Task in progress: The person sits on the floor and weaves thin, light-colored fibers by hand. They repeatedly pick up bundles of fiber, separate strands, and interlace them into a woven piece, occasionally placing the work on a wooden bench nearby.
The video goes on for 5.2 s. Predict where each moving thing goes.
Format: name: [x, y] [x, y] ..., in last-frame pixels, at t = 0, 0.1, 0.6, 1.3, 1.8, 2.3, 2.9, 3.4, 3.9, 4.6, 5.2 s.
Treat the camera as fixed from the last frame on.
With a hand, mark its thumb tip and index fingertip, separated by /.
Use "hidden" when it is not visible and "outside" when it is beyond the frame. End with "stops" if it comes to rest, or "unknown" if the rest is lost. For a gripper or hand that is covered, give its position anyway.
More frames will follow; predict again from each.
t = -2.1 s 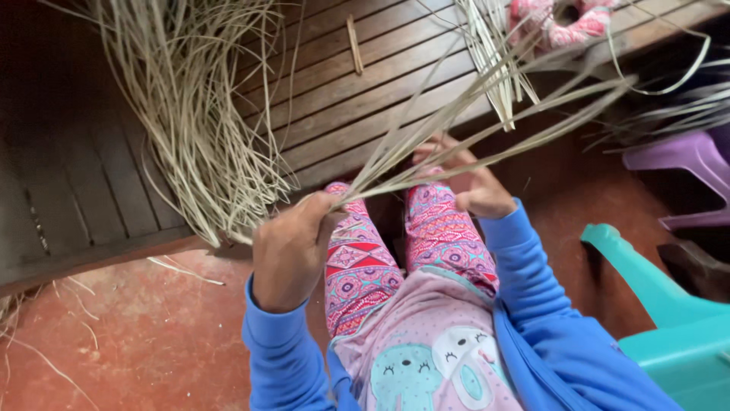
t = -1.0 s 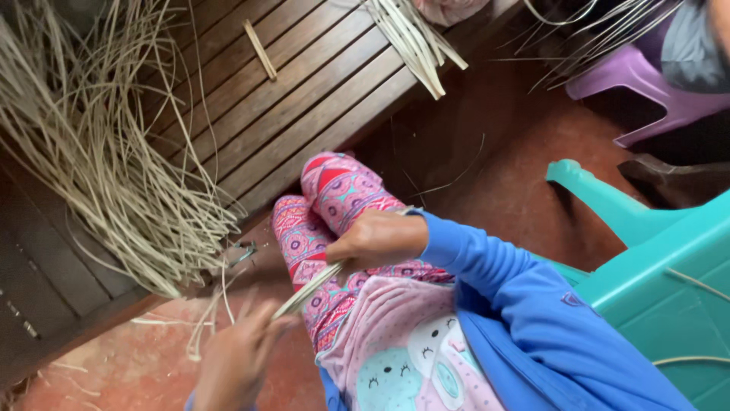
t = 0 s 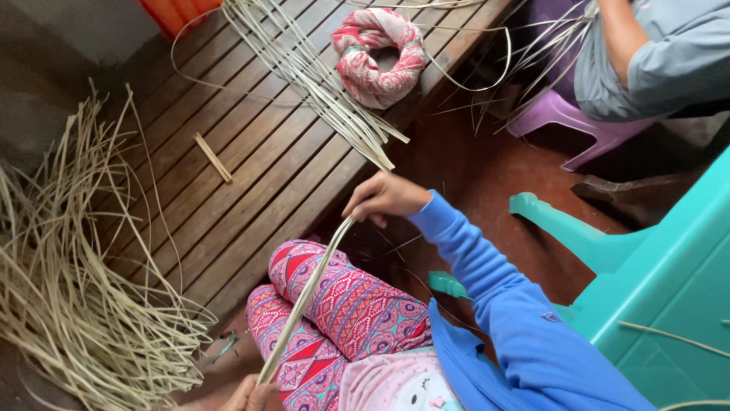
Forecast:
bunch of pale fiber strands: [301, 303] [313, 288] [279, 286] [290, 284] [340, 260] [239, 362] [19, 365] outside outside hidden hidden
left hand: [266, 383]/[277, 386] [267, 375]/[279, 379] [274, 356]/[289, 364] [289, 345]/[301, 349] [304, 357]/[303, 349] outside [135, 408]/[127, 401] [32, 400]/[43, 405] outside [260, 356]/[247, 351] [201, 246]/[179, 232]
right hand: [354, 214]/[345, 214] [368, 201]/[358, 201] [436, 103]/[444, 86] [389, 31]/[394, 0] [311, 348]/[291, 338] [324, 281]/[328, 279] [168, 332]/[172, 338] outside [124, 387]/[139, 394] [206, 352]/[212, 345] [351, 138]/[349, 137]

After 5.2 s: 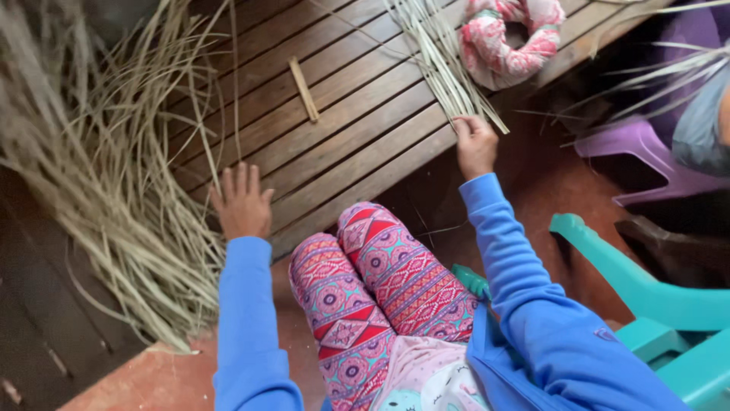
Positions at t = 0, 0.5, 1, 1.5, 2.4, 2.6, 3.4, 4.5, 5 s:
split palm leaf strands: [431, 66] [447, 81] [354, 122] [337, 207] [365, 207] [367, 207] [365, 219] [358, 234] [386, 208]
left hand: [272, 188]/[253, 167] [246, 195]/[238, 180] [382, 238]/[386, 224] [378, 241]/[373, 233] [385, 248]/[383, 247] [386, 249]/[386, 248] [390, 250]/[389, 252] [377, 246]/[381, 245] [393, 249]/[397, 248]
right hand: [455, 120]/[453, 119] [482, 121]/[490, 116] [390, 227]/[388, 221] [384, 249]/[383, 250] [385, 240]/[385, 238] [388, 238]/[387, 235] [416, 228]/[416, 219] [463, 302]/[454, 299] [389, 234]/[411, 238]

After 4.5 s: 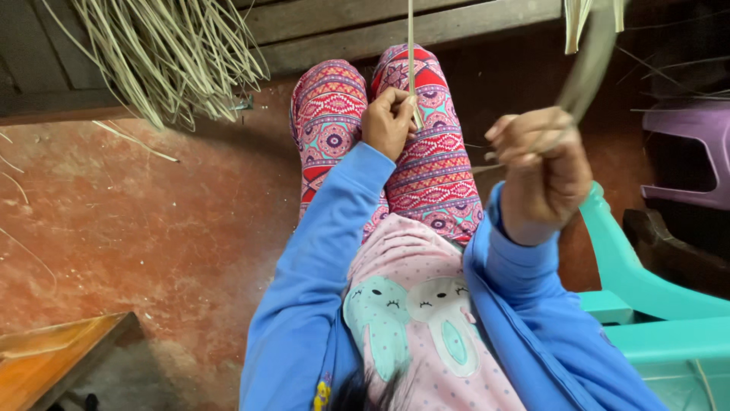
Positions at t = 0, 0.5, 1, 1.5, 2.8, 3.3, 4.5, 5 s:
split palm leaf strands: [411, 51] [450, 46] [405, 56] [474, 52] outside outside [342, 175] [271, 167]
left hand: [412, 99]/[417, 101] [433, 105]/[437, 107] [405, 100]/[409, 103] [446, 113]/[445, 120] [515, 21]/[527, 9] [516, 62]/[525, 69] unknown
right hand: [529, 155]/[507, 158] [437, 84]/[460, 99] [527, 151]/[520, 151] [467, 81]/[449, 68] [652, 55]/[609, 6] [555, 68]/[517, 63] [461, 49]/[450, 54] [457, 58]/[446, 63]

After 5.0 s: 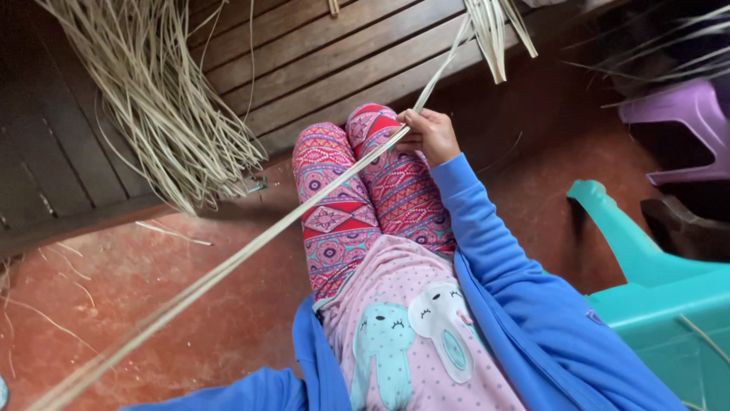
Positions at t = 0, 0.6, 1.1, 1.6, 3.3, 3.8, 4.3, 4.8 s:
split palm leaf strands: [279, 226] [417, 161] [375, 174] [415, 173] [353, 196] [389, 168] [403, 157] [103, 169]
right hand: [405, 112]/[399, 118] [400, 173]/[380, 182] [388, 164]/[359, 165] [398, 175]/[384, 189] [520, 93]/[507, 91] [627, 68]/[618, 76] unknown

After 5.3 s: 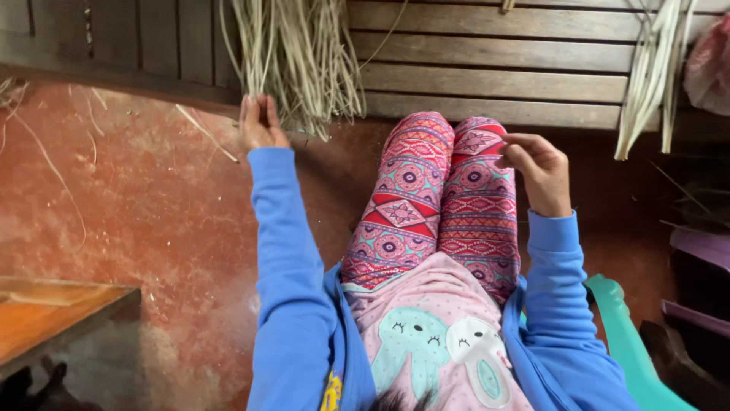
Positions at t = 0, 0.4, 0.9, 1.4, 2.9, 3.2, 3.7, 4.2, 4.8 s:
wide split palm leaf: [647, 80] [647, 80] [637, 41] [623, 112] stops
narrow split palm leaf: [672, 86] [672, 86] [672, 86] [687, 33] [573, 138] [576, 141] [569, 137] [541, 135] [562, 128]
left hand: [250, 100]/[246, 99] [271, 131]/[246, 124] [424, 164]/[438, 164] [445, 167]/[456, 165] [546, 193]/[546, 194] [537, 190]/[533, 191] [541, 201]/[542, 195] [528, 177]/[522, 188] [533, 186]/[530, 179]
right hand: [511, 148]/[506, 138] [655, 161]/[659, 155] [582, 121]/[596, 120] [621, 129]/[616, 129] [577, 176]/[580, 170] [620, 178]/[610, 184] [567, 165]/[559, 173] [575, 173]/[572, 185] [560, 157]/[548, 156]

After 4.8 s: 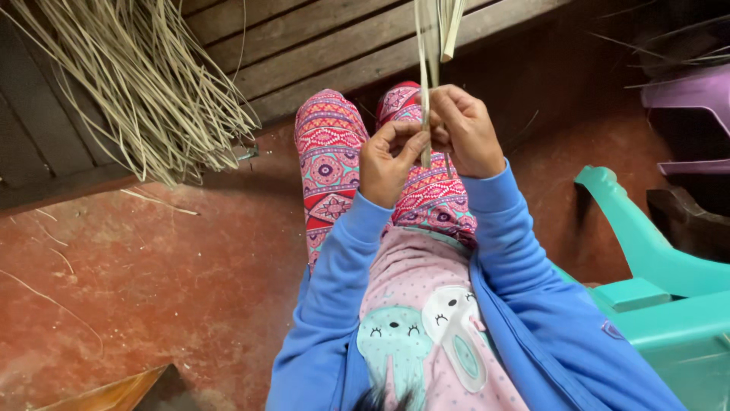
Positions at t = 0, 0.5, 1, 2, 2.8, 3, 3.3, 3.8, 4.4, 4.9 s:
narrow split palm leaf: [425, 63] [382, 77] [437, 87] [434, 77] [381, 73] [374, 81] [395, 90] [409, 93] [408, 68] [392, 137]
left hand: [426, 134]/[422, 128] [390, 121]/[392, 128] [424, 134]/[422, 142] [372, 132]/[371, 122] [366, 194]/[381, 189] [360, 188]/[366, 182] [367, 144]/[374, 142] [315, 138]/[326, 107] [385, 138]/[379, 159] [345, 309]/[336, 330]
right hand: [436, 94]/[427, 97] [451, 131]/[453, 156] [441, 81]/[427, 65] [426, 88]/[412, 89] [370, 121]/[356, 127] [368, 115]/[352, 120] [386, 107]/[373, 111] [390, 111]/[377, 109] [383, 115]/[367, 120] [405, 60]/[396, 63]

